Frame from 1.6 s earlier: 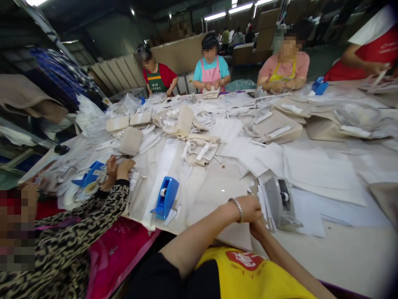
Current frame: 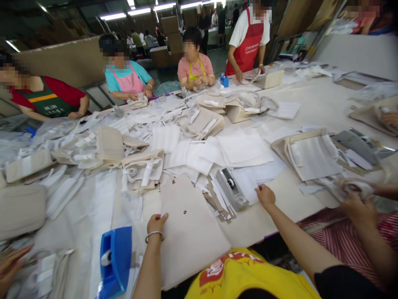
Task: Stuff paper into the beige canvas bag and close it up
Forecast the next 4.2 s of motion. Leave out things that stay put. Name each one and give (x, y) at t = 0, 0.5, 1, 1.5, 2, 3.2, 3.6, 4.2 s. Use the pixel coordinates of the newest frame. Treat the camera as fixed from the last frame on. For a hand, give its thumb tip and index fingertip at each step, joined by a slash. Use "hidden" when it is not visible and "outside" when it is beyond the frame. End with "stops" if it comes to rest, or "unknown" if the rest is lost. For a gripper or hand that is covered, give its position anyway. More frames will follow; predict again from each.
beige canvas bag: (187, 228) (188, 228) outside outside outside (185, 236) (181, 237) (171, 234)
white paper sheet: (252, 183) (260, 164) (213, 193) (199, 214) (176, 233) (188, 222) (181, 215) (187, 220)
left hand: (168, 213)/(162, 218) (165, 214)/(162, 217) (193, 213)/(196, 208) (175, 229)/(179, 225) (181, 236)/(178, 239) (160, 232)/(158, 245) (155, 232)/(158, 238) (176, 236)/(186, 237)
right hand: (256, 188)/(258, 188) (278, 169)/(279, 168) (221, 205)/(223, 199) (220, 217)/(221, 213) (191, 250)/(188, 229) unknown

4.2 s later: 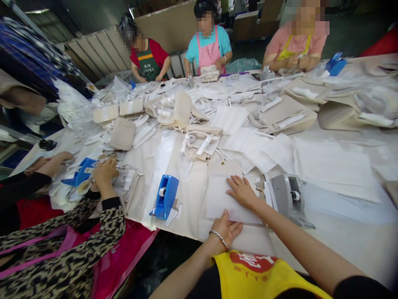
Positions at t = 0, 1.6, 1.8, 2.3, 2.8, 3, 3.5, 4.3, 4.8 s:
beige canvas bag: (227, 203) (234, 210) (233, 211) (235, 212) (235, 209) (232, 211) (230, 207) (230, 213) (232, 215)
white paper sheet: (231, 199) (230, 204) (229, 205) (225, 207) (225, 203) (223, 204) (224, 204) (228, 212) (226, 211)
left hand: (225, 207)/(231, 213) (228, 192)/(224, 180) (227, 192)/(222, 181) (224, 191)/(221, 181) (224, 192)/(220, 181) (224, 194)/(219, 181) (225, 196)/(219, 183) (223, 194)/(219, 182) (216, 189)/(210, 176)
right hand: (228, 191)/(228, 179) (232, 183)/(233, 181) (233, 184)/(235, 184) (237, 182)/(237, 181) (247, 176)/(246, 175) (250, 173)/(249, 172) (227, 162)/(224, 161) (235, 187)/(232, 187) (234, 187)/(233, 188)

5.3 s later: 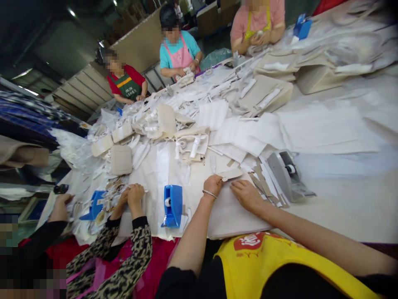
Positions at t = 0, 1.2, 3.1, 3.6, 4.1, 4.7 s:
beige canvas bag: (233, 208) (240, 216) hidden hidden (229, 253) (225, 281)
white paper sheet: (231, 203) (231, 203) hidden hidden (237, 196) (227, 198)
left hand: (222, 182)/(224, 180) (229, 190)/(231, 187) unknown
right hand: (233, 192)/(229, 188) (241, 194)/(236, 188) outside unknown

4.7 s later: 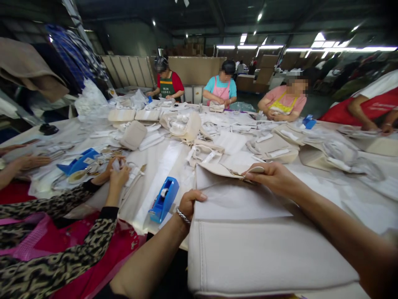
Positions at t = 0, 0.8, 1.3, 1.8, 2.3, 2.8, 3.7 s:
beige canvas bag: (258, 241) (259, 244) (257, 236) (239, 226) (231, 217) (220, 207) (236, 209)
white paper sheet: (239, 203) (238, 203) (233, 201) (228, 198) (226, 197) (225, 202) (234, 194)
left hand: (205, 199)/(205, 202) (202, 198)/(202, 200) (200, 200)/(202, 201) (205, 196)/(211, 185) (213, 195)/(215, 175) (219, 197)/(223, 178) (225, 187)/(225, 176)
right hand: (246, 176)/(246, 181) (240, 178)/(241, 181) (239, 184)/(236, 187) (237, 194)/(231, 187) (236, 183)/(229, 180) (233, 187)/(229, 182) (243, 185)/(238, 176)

